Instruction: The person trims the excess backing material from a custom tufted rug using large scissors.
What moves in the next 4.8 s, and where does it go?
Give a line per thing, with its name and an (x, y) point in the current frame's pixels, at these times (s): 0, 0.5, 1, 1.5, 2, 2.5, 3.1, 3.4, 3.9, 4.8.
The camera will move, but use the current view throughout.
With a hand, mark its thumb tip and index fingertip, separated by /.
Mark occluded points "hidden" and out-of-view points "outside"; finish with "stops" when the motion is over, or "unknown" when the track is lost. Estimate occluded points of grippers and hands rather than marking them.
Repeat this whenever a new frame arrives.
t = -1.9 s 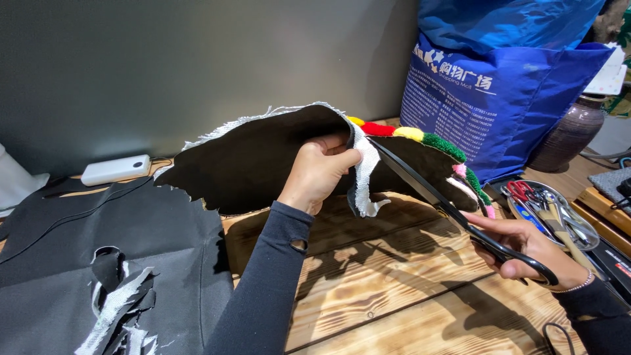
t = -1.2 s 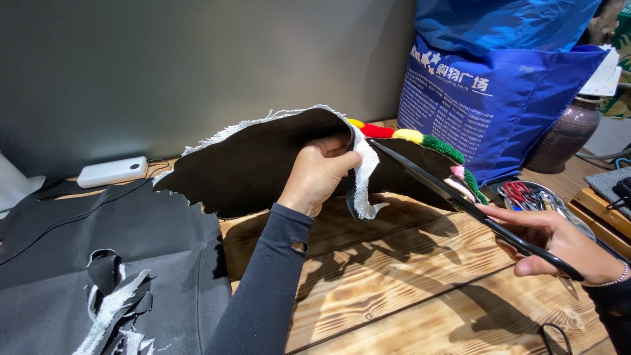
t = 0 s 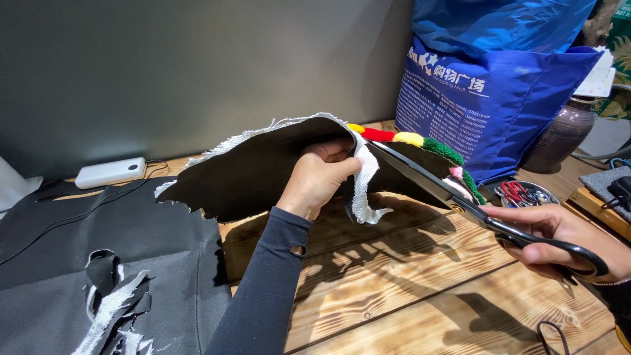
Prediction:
colorful tufted rug with black backing: (317, 166) (316, 167) (318, 169) (319, 172) (323, 174) (324, 175) (319, 173) (318, 174) (319, 176) (323, 191)
large black scissors: (485, 218) (484, 225) (480, 224) (479, 230) (478, 239) (476, 241) (470, 246) (472, 247) (469, 247) (458, 262)
left hand: (359, 162)/(360, 147) (359, 166)/(362, 150) (360, 168)/(362, 153) (362, 171)/(362, 154) (365, 173)/(363, 156) (365, 177)/(364, 161) (357, 179)/(360, 162) (356, 180)/(360, 164) (357, 182)/(360, 166) (330, 199)/(341, 188)
right hand: (516, 253)/(484, 212) (527, 261)/(485, 218) (528, 269)/(485, 221) (530, 274)/(485, 224) (524, 288)/(486, 238) (523, 281)/(482, 238) (518, 292)/(477, 244) (524, 291)/(478, 244) (516, 287)/(477, 241) (502, 333)/(467, 264)

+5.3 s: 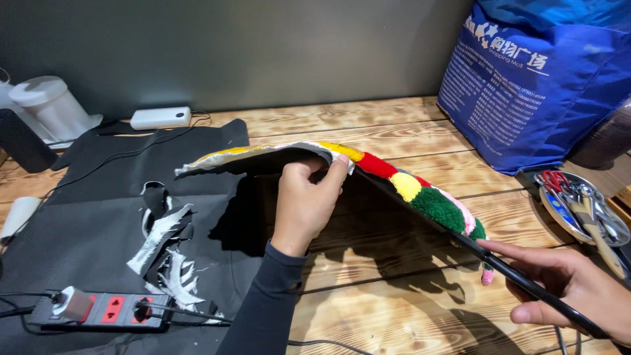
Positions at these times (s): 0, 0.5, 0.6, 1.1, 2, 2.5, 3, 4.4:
colorful tufted rug with black backing: (343, 168) (321, 175) (325, 174) (338, 174) (324, 140) (322, 144) stops
large black scissors: (473, 248) (511, 241) (516, 219) (484, 201) (452, 208) (447, 194) (452, 192) (446, 192)
left hand: (343, 157)/(345, 165) (321, 165)/(325, 165) (321, 166)/(326, 164) (327, 176)/(332, 175) (335, 117)/(341, 118) (331, 121)/(336, 121) (332, 122)/(336, 124) (335, 131)/(339, 127)
right hand: (508, 317)/(481, 249) (585, 306)/(510, 240) (593, 296)/(510, 230) (568, 248)/(502, 203) (476, 267)/(460, 207) (483, 243)/(452, 188) (489, 240)/(455, 188) (479, 235)/(446, 183)

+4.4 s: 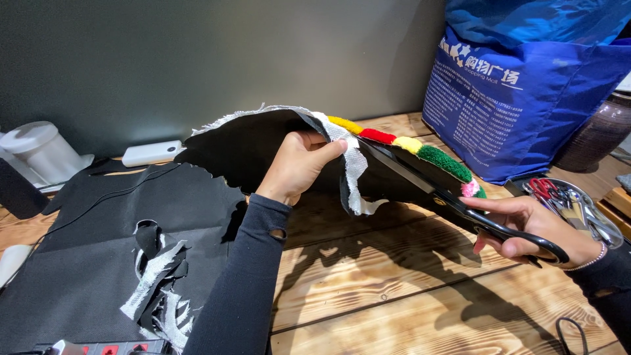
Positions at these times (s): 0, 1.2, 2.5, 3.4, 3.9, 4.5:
large black scissors: (459, 205) (451, 220) (457, 216) (455, 222) (454, 222) (451, 218)
left hand: (344, 144)/(347, 140) (343, 145)/(347, 142) (343, 162)/(340, 154) (345, 162)/(346, 155) stops
right hand: (498, 249)/(459, 196) (496, 271)/(455, 210) (514, 265)/(461, 212) (502, 273)/(460, 215) (499, 271)/(455, 214) (495, 271)/(457, 213)

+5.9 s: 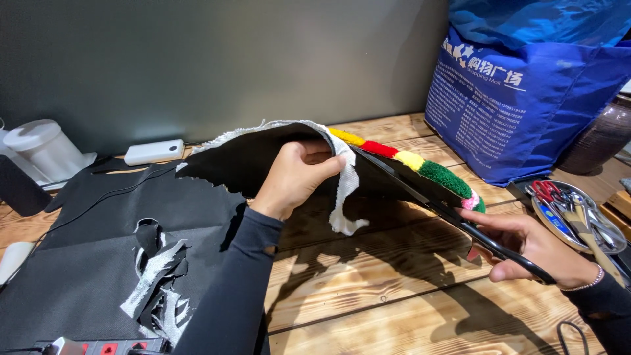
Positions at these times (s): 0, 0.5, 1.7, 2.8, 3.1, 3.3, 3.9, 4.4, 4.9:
large black scissors: (453, 217) (450, 223) (447, 218) (444, 221) (442, 220) (442, 224) (438, 225) (435, 227) (440, 225)
left hand: (344, 159)/(345, 150) (329, 140)/(330, 148) (333, 145)/(329, 145) (332, 143)/(329, 138) (331, 146)/(328, 137) (331, 149)/(330, 139) (331, 150)/(331, 138) (332, 150)/(331, 139) (329, 153)/(329, 144)
right hand: (486, 276)/(459, 209) (491, 285)/(456, 216) (476, 277)/(456, 218) (478, 282)/(455, 222) (478, 280)/(456, 222) (491, 277)/(454, 223) (485, 278)/(446, 226) (472, 279)/(448, 231) (488, 287)/(454, 227)

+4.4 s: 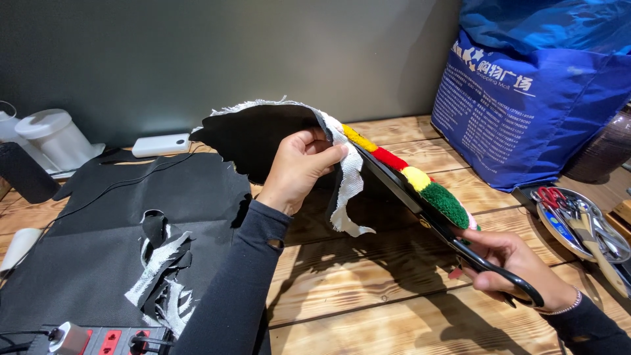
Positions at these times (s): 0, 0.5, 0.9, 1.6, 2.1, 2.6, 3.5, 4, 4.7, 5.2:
colorful tufted rug with black backing: (334, 161) (335, 160) (336, 160) (337, 160) (337, 158) (337, 154) (336, 157) (346, 177) (346, 179) (350, 168)
large black scissors: (442, 229) (447, 226) (448, 228) (450, 224) (451, 224) (456, 220) (459, 221) (488, 213) (476, 217) (475, 207)
left hand: (344, 147)/(343, 136) (341, 151)/(341, 142) (342, 151)/(341, 141) (343, 154)/(343, 143) (345, 153)/(344, 140) (345, 151)/(344, 139) (343, 134)/(341, 136) (333, 153)/(332, 150) (335, 153)/(333, 149) (340, 140)/(338, 132)
right hand: (478, 280)/(454, 234) (495, 288)/(460, 229) (486, 289)/(460, 230) (487, 284)/(460, 223) (476, 277)/(459, 225) (495, 279)/(465, 224) (508, 277)/(469, 219) (567, 253)/(498, 214) (529, 272)/(484, 215) (511, 260)/(475, 200)

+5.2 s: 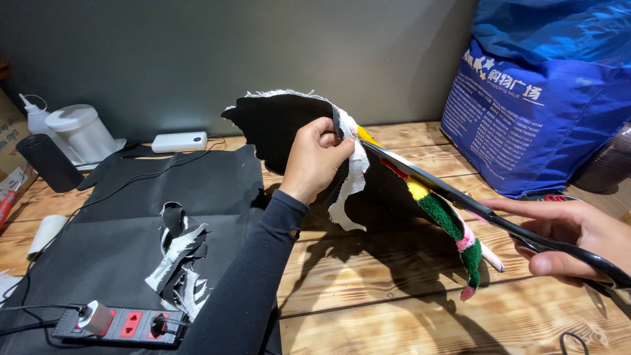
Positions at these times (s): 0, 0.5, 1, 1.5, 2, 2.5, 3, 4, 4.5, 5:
large black scissors: (489, 214) (480, 215) (482, 217) (490, 211) (495, 200) (491, 197) (489, 194) (489, 190) (488, 193) (481, 201)
left hand: (354, 142)/(353, 134) (352, 138)/(352, 129) (349, 141)/(351, 131) (345, 146)/(348, 136) (342, 149)/(345, 137) (340, 149)/(344, 135) (337, 153)/(341, 139) stops
right hand: (525, 269)/(489, 207) (509, 272)/(481, 211) (499, 264)/(479, 212) (522, 267)/(490, 209) (530, 255)/(500, 198) (525, 261)/(496, 190) (515, 249)/(484, 189) (527, 251)/(490, 186) (518, 252)/(490, 188) (522, 252)/(481, 197)

